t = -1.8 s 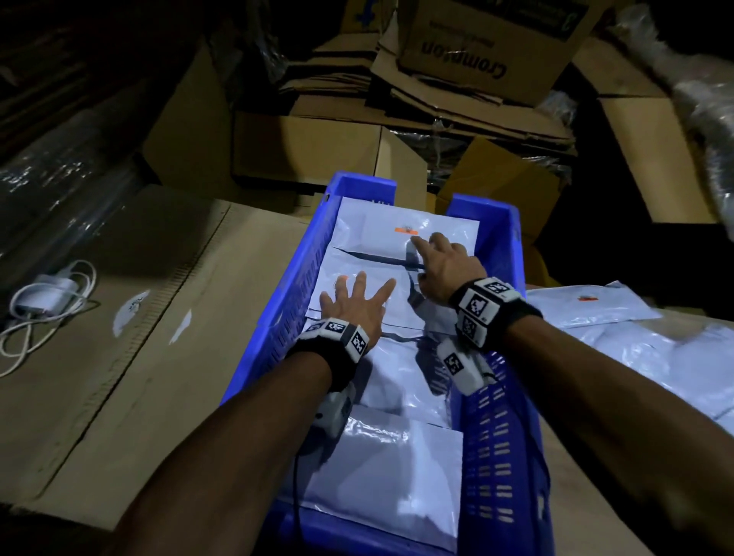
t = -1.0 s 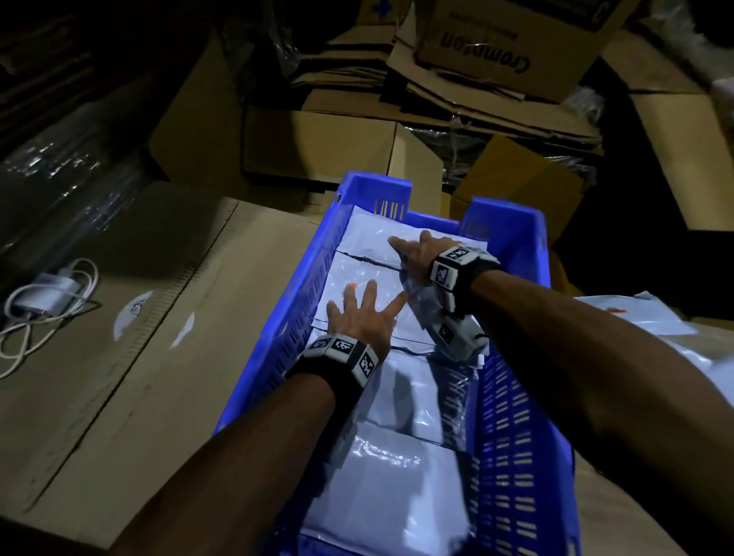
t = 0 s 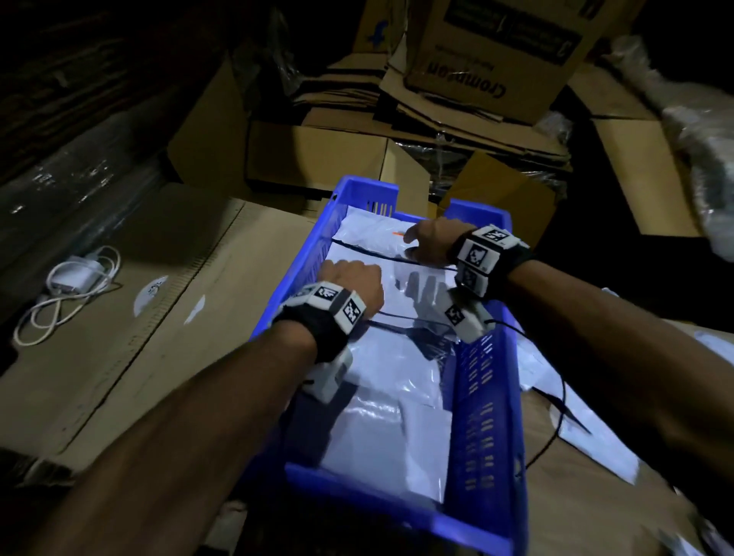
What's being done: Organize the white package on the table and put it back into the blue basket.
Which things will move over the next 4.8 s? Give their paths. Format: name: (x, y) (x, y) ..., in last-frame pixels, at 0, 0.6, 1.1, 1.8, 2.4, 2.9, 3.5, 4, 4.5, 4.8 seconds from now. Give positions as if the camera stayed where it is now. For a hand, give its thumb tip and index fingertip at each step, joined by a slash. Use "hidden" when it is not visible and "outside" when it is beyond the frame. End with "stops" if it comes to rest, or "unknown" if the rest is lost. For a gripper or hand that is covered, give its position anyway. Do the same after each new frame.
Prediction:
left hand: (375, 280)/(368, 278) (264, 361)/(260, 316) (258, 376)/(258, 333) (260, 365)/(255, 335) (376, 249)/(375, 228) (388, 251)/(372, 225) (421, 233)/(410, 226) (638, 368)/(613, 342) (612, 345)/(585, 333) (585, 315)/(552, 313)
right hand: (407, 250)/(407, 236) (367, 455)/(315, 392) (375, 469)/(306, 426) (319, 353)/(336, 349) (411, 257)/(423, 237) (415, 257)/(427, 233) (456, 249)/(464, 239) (631, 457)/(633, 441) (676, 428)/(670, 410) (655, 378)/(658, 365)

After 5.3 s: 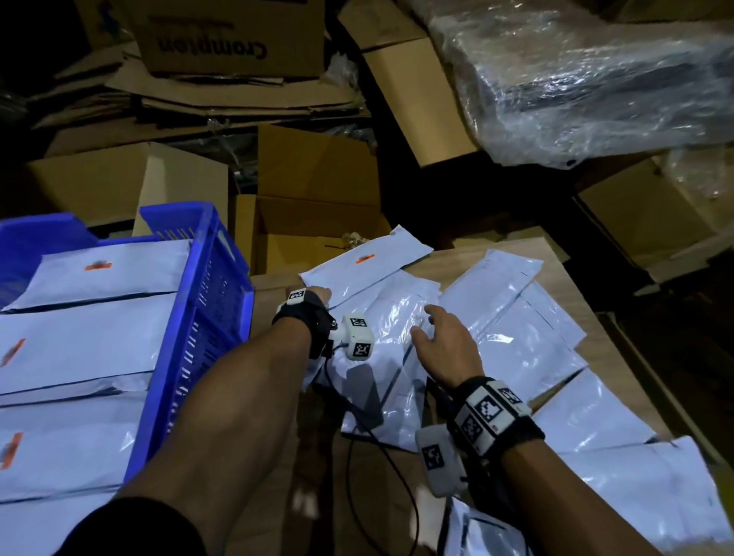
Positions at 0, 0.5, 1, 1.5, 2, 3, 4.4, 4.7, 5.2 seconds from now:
white package with orange label in the middle: (366, 263) (401, 267) (425, 302) (374, 350) (312, 379) (236, 400) (130, 375) (55, 366) outside
left hand: (328, 291)/(326, 296) (350, 300)/(348, 295) (349, 360)/(352, 358) (302, 291)/(284, 262) (187, 301)/(198, 320) (93, 309)/(82, 336) (48, 413)/(59, 340) outside outside
right hand: (416, 327)/(427, 306) (424, 305)/(417, 324) (427, 329)/(429, 314) (379, 405)/(371, 368) (323, 439)/(309, 403) (244, 459)/(236, 445) (118, 359)/(111, 335) (36, 332)/(73, 282) outside

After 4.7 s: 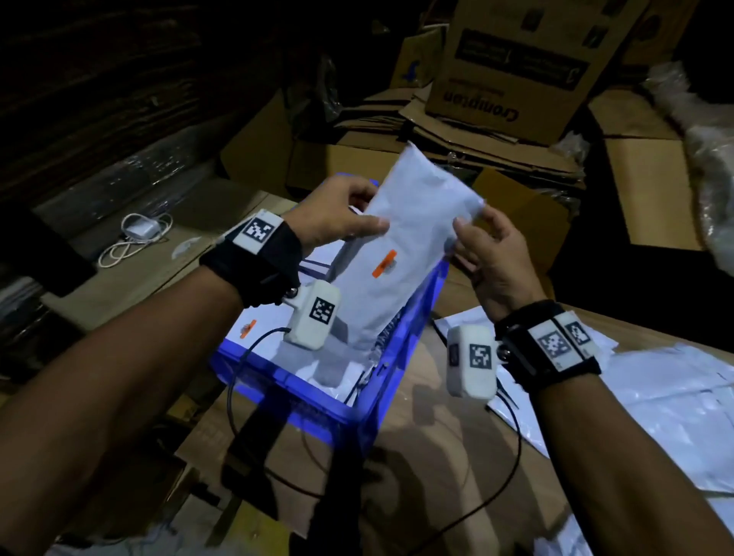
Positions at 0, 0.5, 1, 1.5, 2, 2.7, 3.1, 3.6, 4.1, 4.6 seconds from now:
white package with orange label in the middle: (392, 252) (306, 224) (314, 279) (305, 295) (298, 301) (330, 305) stops
left hand: (384, 224)/(384, 207) (292, 216)/(292, 202) (230, 266)/(235, 237) (232, 276)/(248, 250) (235, 275)/(249, 252) (312, 285)/(314, 279) (315, 311)/(323, 301) (311, 316)/(314, 301) (311, 314)/(314, 299) (327, 266)/(322, 265)
right hand: (447, 223)/(460, 209) (344, 228)/(345, 217) (342, 271)/(342, 261) (323, 280)/(332, 269) (311, 318)/(309, 300) (351, 274)/(352, 249) (351, 294)/(342, 254) (350, 281)/(344, 254) (351, 282)/(344, 256) (349, 255)/(357, 242)

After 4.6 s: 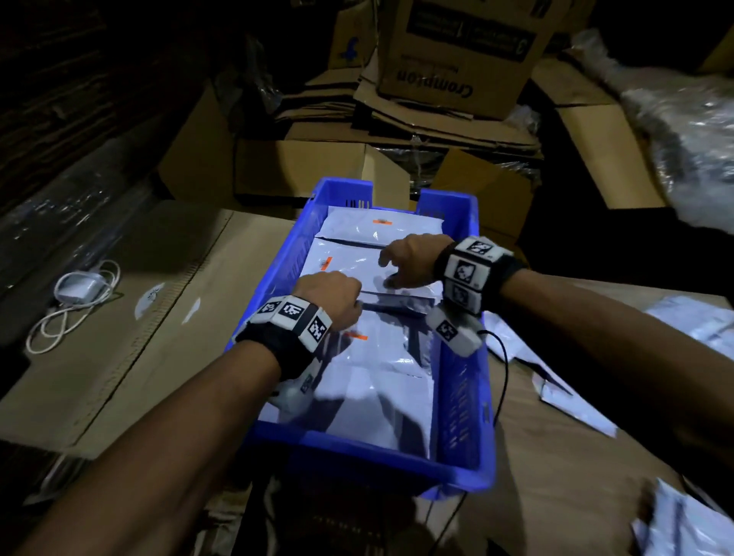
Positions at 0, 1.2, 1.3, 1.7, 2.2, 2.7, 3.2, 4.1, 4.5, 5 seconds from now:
white package with orange label at one end: (599, 321) (599, 321) (599, 321) (610, 325) (669, 342) outside outside (681, 340) (643, 362) (618, 353)
left hand: (362, 296)/(350, 294) (561, 349)/(546, 324) (558, 351)/(541, 330) (556, 360)/(533, 345) (634, 344)/(607, 334) (677, 344)/(679, 328) (658, 350)/(685, 352) (665, 301)/(664, 286) (646, 248)/(635, 234) (635, 248)/(622, 262)
right hand: (385, 279)/(384, 259) (614, 359)/(612, 356) (609, 352)/(613, 353) (592, 351)/(606, 353) (679, 360)/(687, 355) (721, 357)/(722, 344) outside (694, 332)/(680, 315) (654, 349)/(641, 334) (630, 366)/(648, 382)

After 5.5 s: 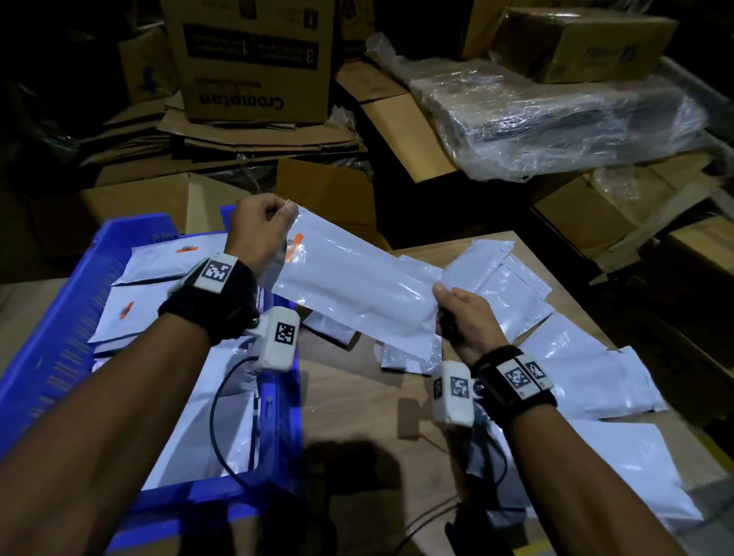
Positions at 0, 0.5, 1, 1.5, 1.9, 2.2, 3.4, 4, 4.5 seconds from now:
white package with orange label at one end: (358, 283) (325, 287) (241, 296) (127, 353) (84, 393) (120, 381) (142, 384) (160, 377) (152, 379)
left hand: (292, 203)/(297, 219) (241, 214)/(250, 231) (156, 227)/(167, 245) (51, 313)/(51, 313) (106, 353)/(115, 330) (130, 368)/(138, 339) (130, 384)/(139, 363) (154, 404)/(159, 366) (119, 403)/(124, 380)
right hand: (432, 285)/(430, 301) (407, 293)/(402, 295) (348, 290)/(343, 286) (259, 302)/(250, 291) (218, 353)/(211, 348) (215, 347)/(212, 346) (166, 336)/(175, 317) (194, 331)/(184, 312) (167, 340)/(177, 325)

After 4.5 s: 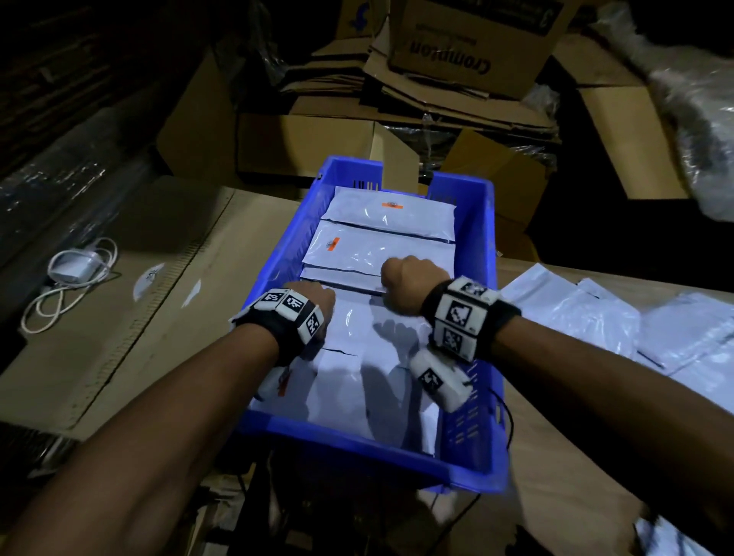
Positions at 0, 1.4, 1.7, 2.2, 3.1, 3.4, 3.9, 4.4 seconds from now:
white package with orange label at one end: (361, 327) (399, 331) (396, 329) (384, 336) (371, 321) (373, 321) (317, 309) (317, 309)
left hand: (316, 332)/(320, 312) (413, 359)/(406, 322) (414, 351)/(402, 318) (437, 362)/(417, 321) (368, 339)/(348, 309) (368, 333)/(354, 305) (568, 330)/(550, 303) (711, 386)/(678, 369)
right hand: (385, 296)/(389, 283) (484, 367)/(492, 319) (481, 366)/(487, 327) (478, 366)/(487, 335) (478, 365)/(485, 328) (479, 365)/(488, 323) (594, 393)/(593, 375) outside

